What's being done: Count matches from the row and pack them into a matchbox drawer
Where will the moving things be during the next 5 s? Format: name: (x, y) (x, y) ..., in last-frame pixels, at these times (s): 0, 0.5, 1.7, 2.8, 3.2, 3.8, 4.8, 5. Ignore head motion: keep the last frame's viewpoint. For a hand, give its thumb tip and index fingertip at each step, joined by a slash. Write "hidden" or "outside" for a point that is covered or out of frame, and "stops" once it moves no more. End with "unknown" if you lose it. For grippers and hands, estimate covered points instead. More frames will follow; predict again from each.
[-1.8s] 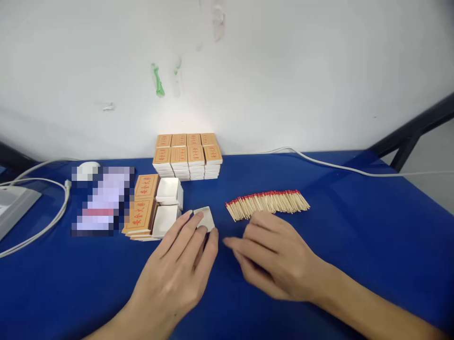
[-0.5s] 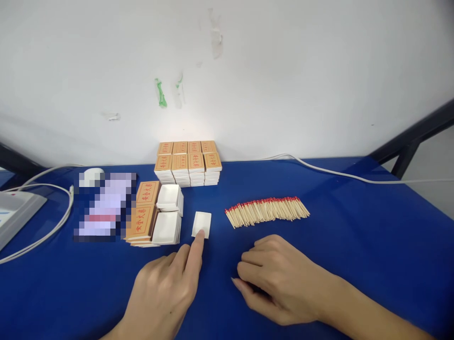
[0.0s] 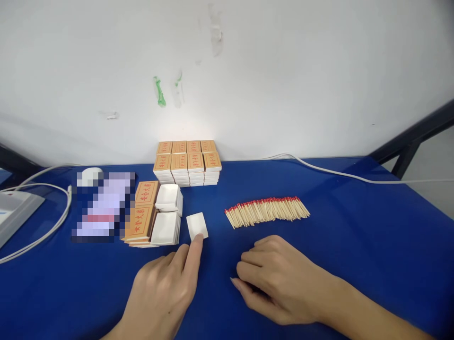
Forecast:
white matchbox drawer: (197, 226) (196, 228) (197, 228) (197, 228) (197, 227) (196, 228) (203, 236) (201, 234)
left hand: (188, 258)/(202, 238) (183, 256)/(200, 236) (191, 255)/(203, 233) (183, 255)/(202, 232) (182, 256)/(202, 234) (187, 254)/(202, 232) (190, 266)/(210, 243) (189, 265)/(209, 242)
right hand: (235, 278)/(256, 292) (232, 249)/(220, 224) (241, 245)/(225, 220) (241, 243)/(226, 218) (242, 244)/(224, 219) (239, 238)/(228, 217) stops

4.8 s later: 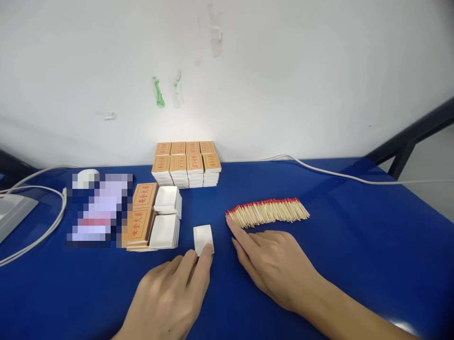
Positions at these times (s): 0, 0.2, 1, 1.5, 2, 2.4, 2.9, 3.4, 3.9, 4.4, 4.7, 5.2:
left hand: (190, 270)/(210, 246) (189, 269)/(209, 246) (188, 265)/(204, 246) (191, 263)/(201, 244) (188, 263)/(201, 243) (191, 263)/(202, 245) (183, 265)/(202, 243) (177, 268)/(201, 246) (172, 274)/(200, 246) (175, 270)/(201, 245) (174, 266)/(201, 244) (173, 272)/(202, 245)
right hand: (238, 243)/(229, 221) (239, 243)/(229, 220) (242, 239)/(231, 219) (240, 243)/(227, 221) (238, 244)/(225, 222) (239, 244)/(224, 222) (239, 247)/(223, 226) (232, 258)/(214, 240) (233, 250)/(221, 228) (236, 245)/(227, 224) (236, 249)/(225, 226) (237, 256)/(224, 231)

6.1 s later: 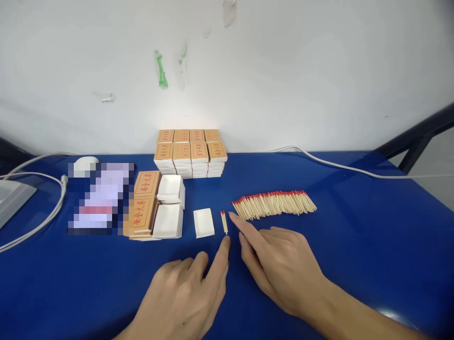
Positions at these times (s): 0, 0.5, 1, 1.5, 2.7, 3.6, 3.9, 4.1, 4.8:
right hand: (246, 238)/(232, 215) (248, 237)/(235, 214) (247, 234)/(240, 205) (245, 236)/(235, 206) (245, 246)/(236, 220) (240, 226)/(227, 208) (236, 225)/(226, 210) (238, 225)/(226, 212) (243, 232)/(234, 221)

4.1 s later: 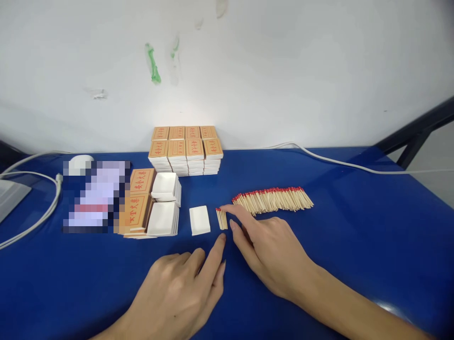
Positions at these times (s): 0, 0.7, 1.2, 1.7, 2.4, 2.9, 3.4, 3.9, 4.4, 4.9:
left hand: (219, 265)/(226, 238) (219, 264)/(227, 235) (217, 262)/(224, 236) (226, 273)/(231, 241) (222, 268)/(228, 236) (223, 266)/(228, 233) (224, 271)/(228, 236) (221, 266)/(221, 239) (218, 266)/(218, 249) (217, 265)/(217, 249)
right hand: (233, 223)/(222, 210) (238, 229)/(230, 219) (236, 232)/(228, 221) (238, 237)/(230, 226) (238, 235)/(230, 224) (238, 235)/(230, 222) (238, 235)/(230, 222) (237, 236)/(227, 222) (240, 236)/(231, 214) (241, 232)/(235, 208)

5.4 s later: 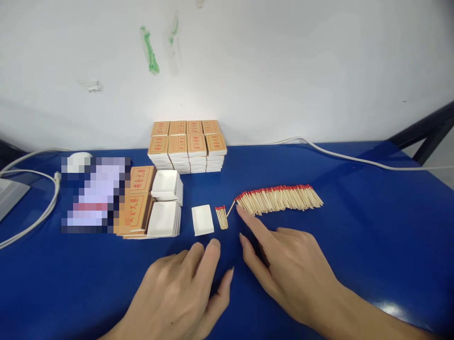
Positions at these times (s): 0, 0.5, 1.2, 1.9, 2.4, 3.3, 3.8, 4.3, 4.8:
left hand: (221, 267)/(221, 251) (222, 266)/(224, 240) (232, 256)/(231, 215) (234, 256)/(234, 217) (235, 257)/(234, 219) (234, 257)/(236, 221) (229, 257)/(233, 225) (219, 253)/(226, 226) (216, 251)/(221, 225)
right hand: (247, 235)/(239, 209) (247, 235)/(240, 209) (251, 236)/(242, 208) (253, 236)/(242, 210) (254, 236)/(242, 210) (253, 238)/(241, 211) (251, 240)/(238, 210) (247, 239)/(234, 207) (245, 242)/(228, 208)

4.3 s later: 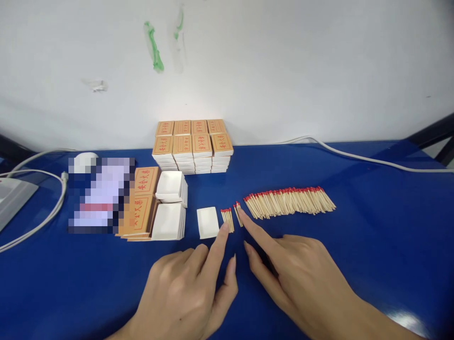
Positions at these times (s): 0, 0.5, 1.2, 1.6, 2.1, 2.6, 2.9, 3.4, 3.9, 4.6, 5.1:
left hand: (226, 258)/(233, 230) (222, 256)/(227, 229) (229, 267)/(233, 246) (226, 260)/(231, 238) (231, 263)/(236, 237) (222, 257)/(223, 234) (222, 256)/(223, 226) (224, 257)/(223, 223) (214, 247)/(213, 215) (210, 248)/(213, 231) (215, 252)/(219, 238)
right hand: (255, 244)/(241, 210) (253, 247)/(235, 211) (245, 232)/(236, 208) (245, 234)/(235, 213) (248, 236)/(241, 214) (249, 237)/(242, 224) (249, 238)/(242, 223) (248, 239)/(241, 221) (256, 239)/(252, 206) (254, 245)/(245, 217) (257, 246)/(245, 225)

